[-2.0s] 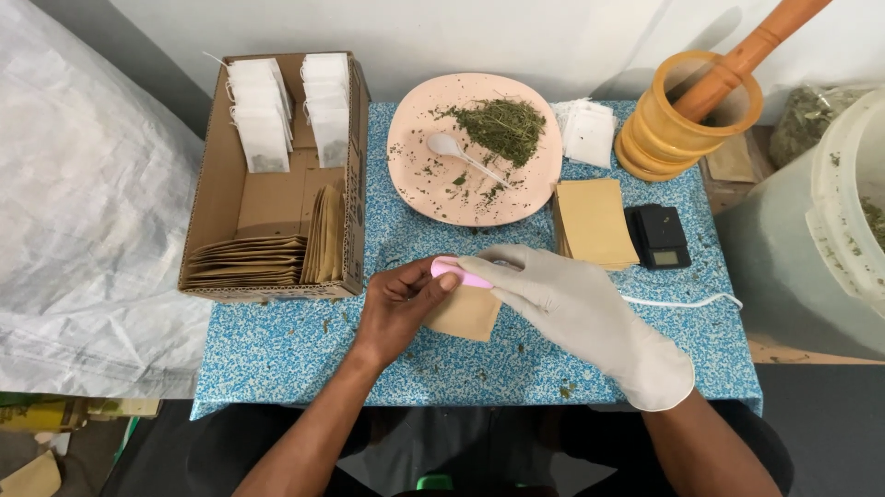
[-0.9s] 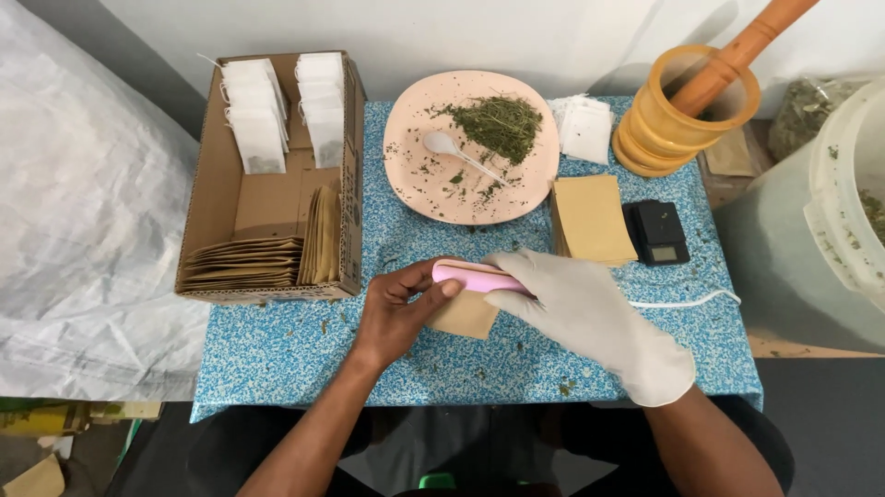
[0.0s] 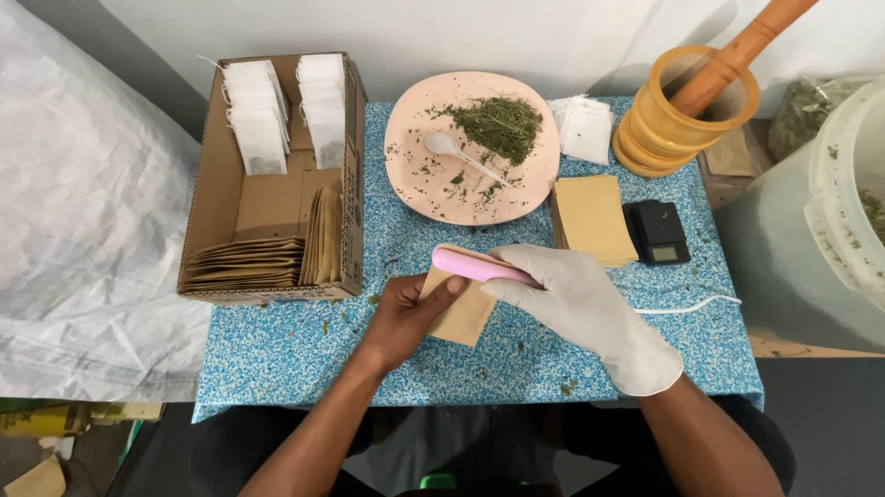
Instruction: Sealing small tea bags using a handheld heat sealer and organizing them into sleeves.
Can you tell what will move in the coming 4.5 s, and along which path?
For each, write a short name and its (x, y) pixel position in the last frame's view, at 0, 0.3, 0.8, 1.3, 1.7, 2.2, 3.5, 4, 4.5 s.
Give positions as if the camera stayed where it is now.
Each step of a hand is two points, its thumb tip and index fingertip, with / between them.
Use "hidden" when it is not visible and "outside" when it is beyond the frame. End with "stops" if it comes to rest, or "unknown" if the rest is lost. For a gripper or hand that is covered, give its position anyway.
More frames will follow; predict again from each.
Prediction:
left hand: (458, 279)/(462, 315) (459, 278)/(460, 318) (460, 279)/(461, 317) (457, 283)/(466, 270) (454, 279)/(458, 244) (454, 271)/(458, 242) (457, 274)/(476, 255) (456, 278)/(482, 265) (453, 279)/(481, 272)
right hand: (492, 287)/(485, 263) (491, 287)/(484, 261) (492, 290)/(485, 261) (489, 288)/(486, 261) (485, 289)/(480, 264) (485, 285)/(480, 256) (482, 286)/(481, 266) (479, 292)/(481, 279) (476, 290)/(473, 276)

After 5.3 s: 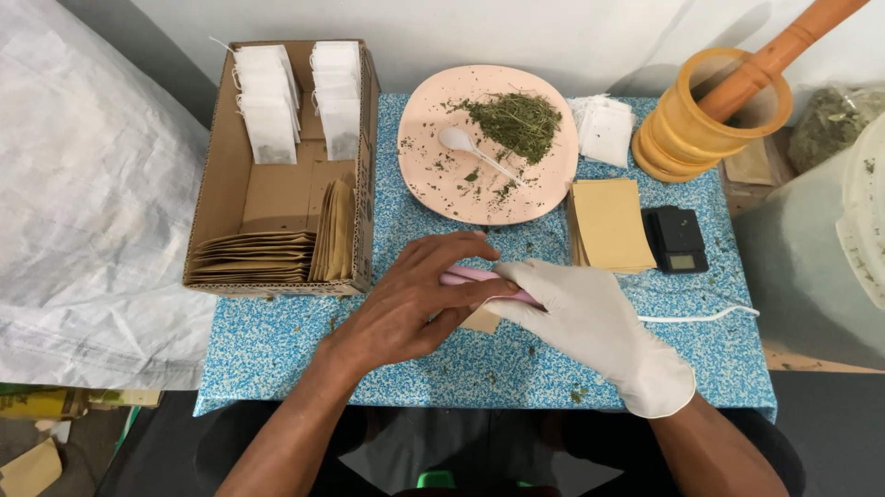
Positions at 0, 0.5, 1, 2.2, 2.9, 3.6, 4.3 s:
left hand: (474, 303)/(512, 297) (467, 293)/(485, 286) (459, 288)/(477, 278) (502, 337)/(524, 299) (475, 310)/(492, 286) (469, 309)/(475, 242) (463, 294)/(482, 288)
right hand: (491, 301)/(489, 278) (498, 298)/(496, 280) (501, 298)/(499, 278) (501, 307)/(517, 308) (503, 309)/(535, 313) (507, 302)/(504, 280) (516, 308)/(507, 279)

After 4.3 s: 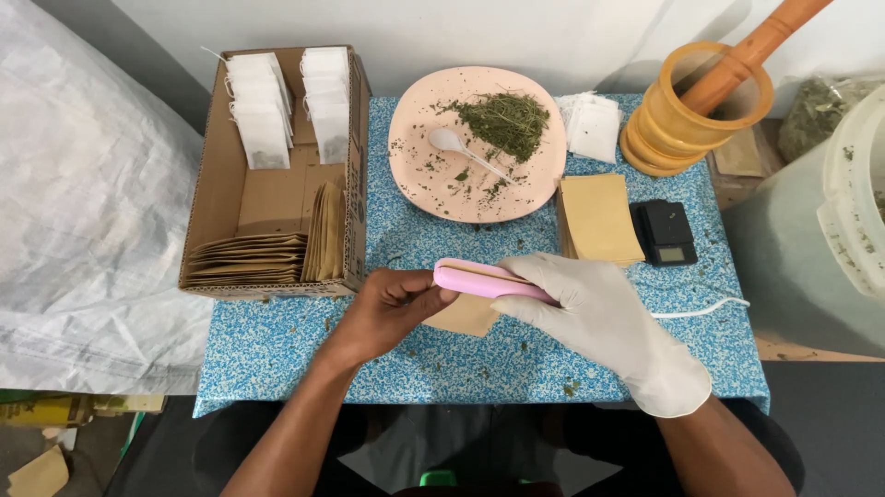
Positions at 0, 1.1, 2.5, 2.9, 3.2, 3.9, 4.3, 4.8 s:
pink handheld heat sealer: (491, 282) (494, 273) (506, 270) (495, 280) (493, 280) (491, 281) (490, 270) (490, 270)
brown paper sleeve: (466, 309) (462, 312) (307, 217) (318, 218) (324, 215) (337, 210) hidden hidden
left hand: (451, 290)/(470, 283) (448, 282)/(468, 288) (285, 196)/(293, 180) (302, 203)/(305, 180) (312, 204)/(309, 173) (355, 212)/(333, 177) (384, 229)/(328, 186) (386, 232)/(333, 193)
right hand: (503, 301)/(493, 274) (495, 293)/(488, 255) (500, 294)/(509, 250) (489, 311)/(500, 265) (485, 310)/(497, 264) (483, 311)/(495, 266) (486, 304)/(492, 254) (489, 307)/(494, 255)

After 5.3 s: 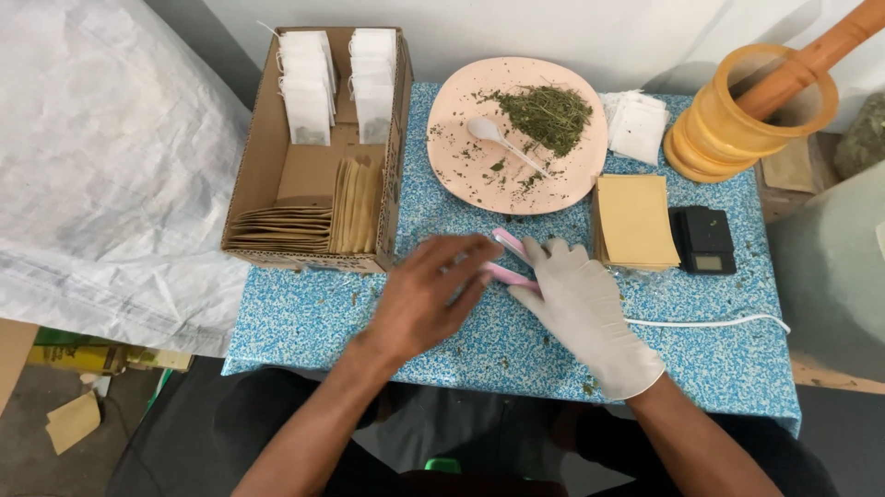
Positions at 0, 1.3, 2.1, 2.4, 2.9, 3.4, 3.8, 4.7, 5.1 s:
white tea bag with string: (308, 116) (308, 116) (308, 116) (308, 116) (316, 103) (309, 99) (319, 94) (495, 220) (500, 238)
left hand: (488, 274)/(499, 256) (465, 249)/(465, 234) (258, 97)/(256, 103) (319, 125)/(307, 122) (311, 130)/(308, 129) (298, 115)/(296, 116) (321, 110)/(310, 119) (492, 255)/(486, 248) (491, 259)/(494, 206)
right hand: (514, 289)/(527, 242) (499, 268)/(528, 227) (506, 267)/(532, 228) (503, 267)/(530, 227) (503, 265)/(530, 227) (505, 267)/(531, 227) (506, 266)/(530, 226) (526, 236)/(506, 213) (514, 241)/(498, 217)

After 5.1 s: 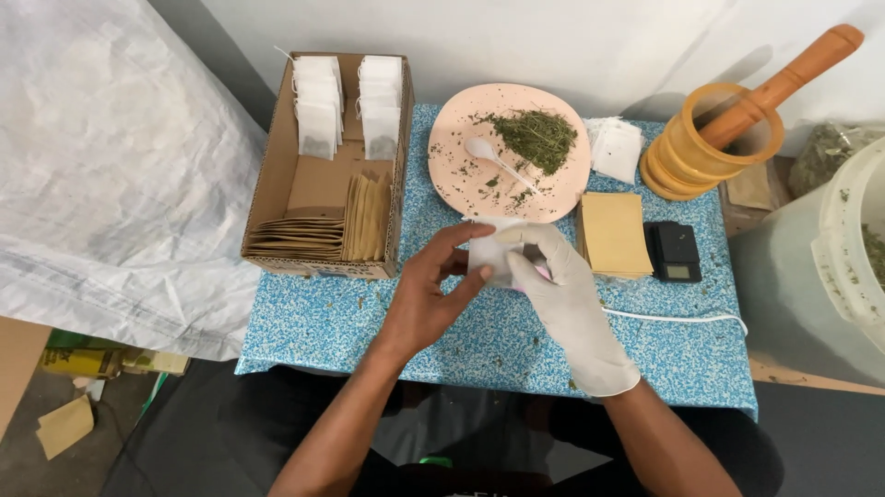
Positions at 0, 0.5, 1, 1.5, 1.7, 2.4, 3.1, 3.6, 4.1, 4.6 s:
pink handheld heat sealer: (528, 276) (528, 276) (522, 277) (562, 272) (556, 275) (527, 277) (519, 261) (516, 256) (509, 262) (505, 276)
white tea bag with string: (495, 253) (471, 253) (470, 267) (471, 256) (475, 259) (513, 281) (511, 270) (505, 267) (501, 253) (493, 270)
left hand: (487, 270)/(491, 225) (463, 264)/(461, 215) (463, 268)/(466, 219) (461, 272)/(459, 224) (467, 274)/(465, 226) (492, 295)/(498, 250) (487, 281)/(488, 232) (488, 276)/(468, 208) (462, 248)/(475, 235) (468, 245)/(477, 245)
right hand: (506, 254)/(493, 234) (513, 270)/(524, 243) (518, 295)/(531, 251) (565, 291)/(568, 258) (548, 297)/(555, 257) (520, 293)/(520, 265) (514, 273)/(513, 251) (513, 270)/(514, 246) (506, 271)/(505, 252) (505, 287)/(504, 268)

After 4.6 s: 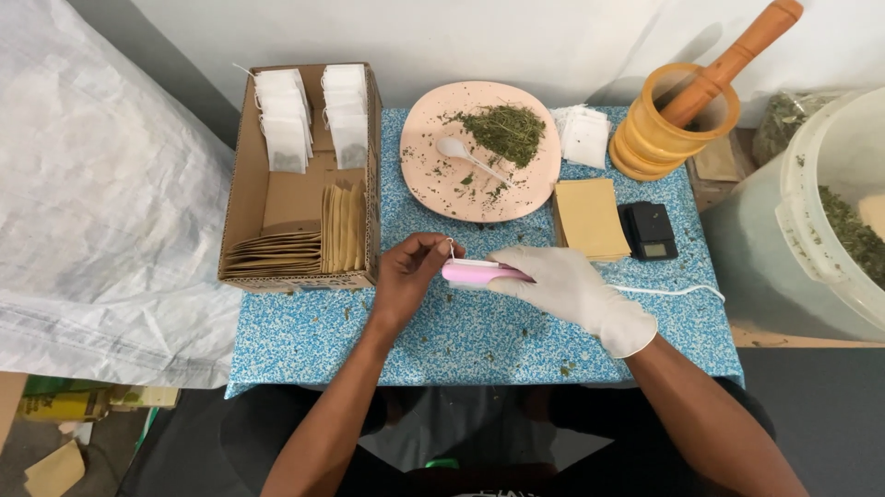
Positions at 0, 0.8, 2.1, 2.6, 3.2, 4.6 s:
pink handheld heat sealer: (485, 272) (488, 256) (480, 258) (479, 259) (472, 246) (476, 243)
left hand: (447, 245)/(456, 244) (428, 254)/(434, 230) (462, 270)/(466, 276) (464, 274)/(466, 278) (461, 248)/(468, 249) (462, 245)/(471, 240)
right hand: (487, 283)/(485, 264) (489, 267)/(487, 251) (483, 268)/(482, 252) (480, 270)/(483, 251) (473, 254)/(476, 233) (474, 256)/(480, 233)

